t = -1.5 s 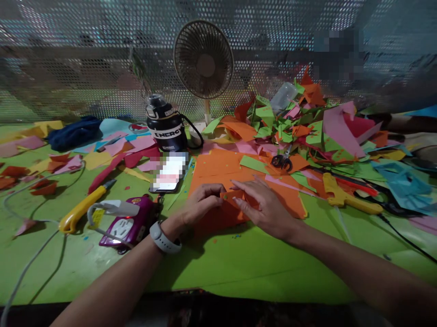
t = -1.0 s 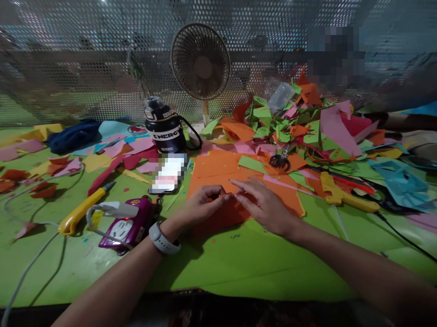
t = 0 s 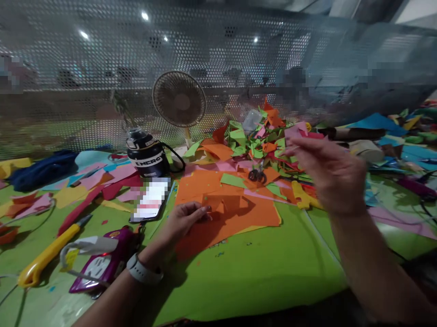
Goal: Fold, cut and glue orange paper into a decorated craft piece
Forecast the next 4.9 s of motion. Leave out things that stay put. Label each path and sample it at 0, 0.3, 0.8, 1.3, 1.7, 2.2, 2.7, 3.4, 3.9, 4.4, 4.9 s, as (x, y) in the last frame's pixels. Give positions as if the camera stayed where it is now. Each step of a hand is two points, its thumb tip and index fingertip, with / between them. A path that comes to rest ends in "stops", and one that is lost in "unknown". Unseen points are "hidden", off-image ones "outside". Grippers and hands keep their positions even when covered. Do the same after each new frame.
small folded orange paper piece: (221, 204) (220, 204) (222, 203) (222, 204) (221, 204) (213, 201) stops
yellow hot glue gun: (302, 195) (302, 195) (303, 195) (306, 202) (316, 187) (239, 195) (238, 197) (237, 198) stops
right hand: (295, 154)/(289, 139) (327, 180)/(319, 170) (319, 208)/(302, 193) (323, 212)/(304, 194) (305, 193)/(305, 185) (232, 207)/(228, 205) (231, 209)/(228, 206) (230, 210)/(226, 206) (231, 210)/(228, 210) (230, 208)/(228, 212) (230, 208)/(227, 208)

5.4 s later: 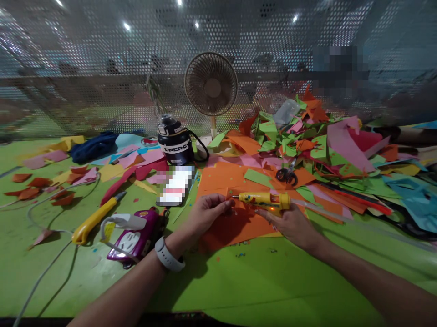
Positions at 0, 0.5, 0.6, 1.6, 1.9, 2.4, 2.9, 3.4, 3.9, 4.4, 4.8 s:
small folded orange paper piece: (239, 200) (238, 200) (239, 200) (241, 198) (240, 198) (242, 202) (255, 223) (254, 223) (248, 211) (252, 221) (251, 214)
yellow hot glue gun: (266, 200) (265, 201) (265, 202) (308, 214) (334, 211) (336, 202) stops
left hand: (236, 202)/(232, 210) (236, 203)/(232, 210) (236, 203)/(232, 209) (232, 201)/(227, 206) (231, 200)/(226, 207) (234, 205)/(230, 213) (245, 224)/(235, 231) (244, 221)/(234, 228) (237, 208)/(233, 217) (242, 219)/(236, 228) (237, 212)/(232, 219)
right hand: (257, 209)/(250, 210) (262, 211)/(252, 209) (263, 214)/(253, 211) (315, 225)/(303, 205) (341, 223)/(327, 204) (340, 216)/(324, 203) (249, 195)/(245, 182) (228, 192)/(230, 178) (251, 174)/(240, 173) (235, 197)/(236, 183) (250, 176)/(241, 177)

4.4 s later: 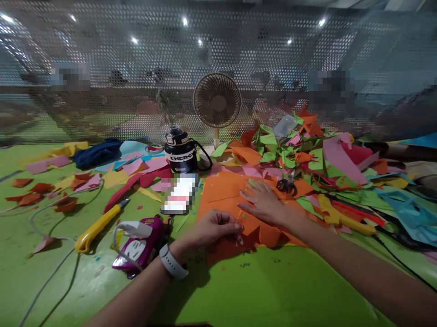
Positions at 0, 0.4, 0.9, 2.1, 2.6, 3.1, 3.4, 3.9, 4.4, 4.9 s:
small folded orange paper piece: (257, 230) (256, 223) (243, 211) (242, 212) (243, 212) (244, 212) (251, 217) stops
left hand: (247, 228)/(241, 237) (242, 220)/(237, 228) (241, 213)/(235, 221) (240, 212)/(237, 220) (241, 213)/(237, 221) (242, 213)/(238, 223) (248, 222)/(244, 230) (247, 222)/(242, 231) (246, 220)/(241, 228) (242, 218)/(240, 227)
right hand: (238, 206)/(238, 192) (253, 186)/(243, 187) (251, 212)/(239, 201) (238, 234)/(235, 204) (239, 232)/(236, 203) (249, 216)/(241, 199) (254, 203)/(255, 204) (252, 208)/(248, 193) stops

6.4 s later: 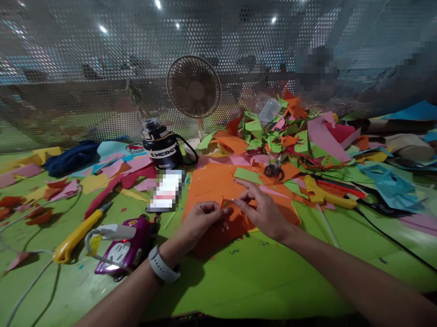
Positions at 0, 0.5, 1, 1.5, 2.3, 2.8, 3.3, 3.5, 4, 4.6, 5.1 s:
small folded orange paper piece: (234, 206) (234, 208) (241, 206) (239, 202) (238, 198) (235, 196) (228, 195) stops
yellow hot glue gun: (319, 193) (319, 193) (319, 193) (321, 198) (323, 204) (353, 180) (267, 192) (263, 197) (259, 200) stops
left hand: (235, 211)/(223, 222) (235, 211)/(221, 222) (231, 211)/(223, 214) (226, 206)/(221, 209) (224, 204)/(220, 208) (223, 202)/(220, 203) (223, 198)/(219, 201) (225, 199)/(221, 203) (225, 201)/(222, 205) stops
right hand: (237, 200)/(232, 181) (235, 201)/(231, 183) (266, 168)/(267, 174) (305, 210)/(300, 207) (346, 217)/(324, 197) (348, 188)/(352, 179) (257, 207)/(255, 204) (252, 211)/(249, 209) (246, 212)/(244, 209) (245, 214)/(257, 221) (246, 213)/(251, 214)

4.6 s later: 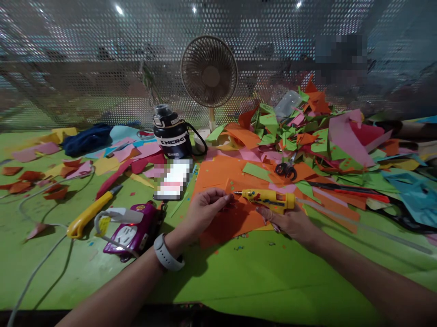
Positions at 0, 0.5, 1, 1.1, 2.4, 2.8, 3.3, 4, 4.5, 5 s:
small folded orange paper piece: (236, 193) (236, 192) (237, 192) (237, 193) (240, 192) (240, 193) (240, 193) (235, 186) (233, 180) (228, 176)
yellow hot glue gun: (268, 199) (268, 199) (268, 200) (268, 200) (268, 201) (268, 201) (267, 201) (272, 213) (336, 201) (339, 203)
left hand: (234, 197)/(232, 200) (235, 197)/(232, 201) (235, 198)/(231, 200) (235, 198)/(231, 200) (235, 198)/(233, 201) (235, 199)/(233, 201) (235, 199)/(232, 202) (227, 191)/(223, 190) (224, 189)/(219, 188) (209, 178)/(206, 179)
right hand: (254, 212)/(266, 221) (255, 211)/(259, 213) (254, 211)/(253, 207) (253, 212)/(252, 208) (256, 211)/(251, 205) (255, 210)/(252, 208) (255, 210)/(251, 204) (282, 220)/(275, 212) (350, 214)/(335, 188) (265, 190)/(270, 190)

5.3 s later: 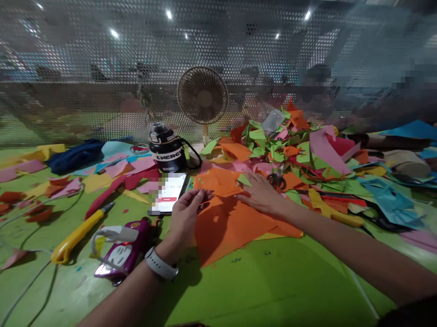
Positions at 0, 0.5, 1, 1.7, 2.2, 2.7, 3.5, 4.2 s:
small folded orange paper piece: (220, 186) (220, 188) (227, 195) (224, 198) (224, 199) (224, 199) (224, 200) (238, 204)
left hand: (207, 190)/(206, 192) (210, 192)/(208, 193) (221, 200)/(219, 201) (226, 205)/(225, 205) (227, 205)/(226, 206) (227, 204)/(226, 204) (227, 206)/(226, 206) (233, 210)/(231, 209)
right hand: (236, 198)/(236, 183) (247, 174)/(237, 176) (256, 185)/(238, 181) (241, 201)/(227, 193) (237, 207)/(226, 193) (242, 203)/(226, 191) (236, 209)/(225, 194) (242, 196)/(237, 197)

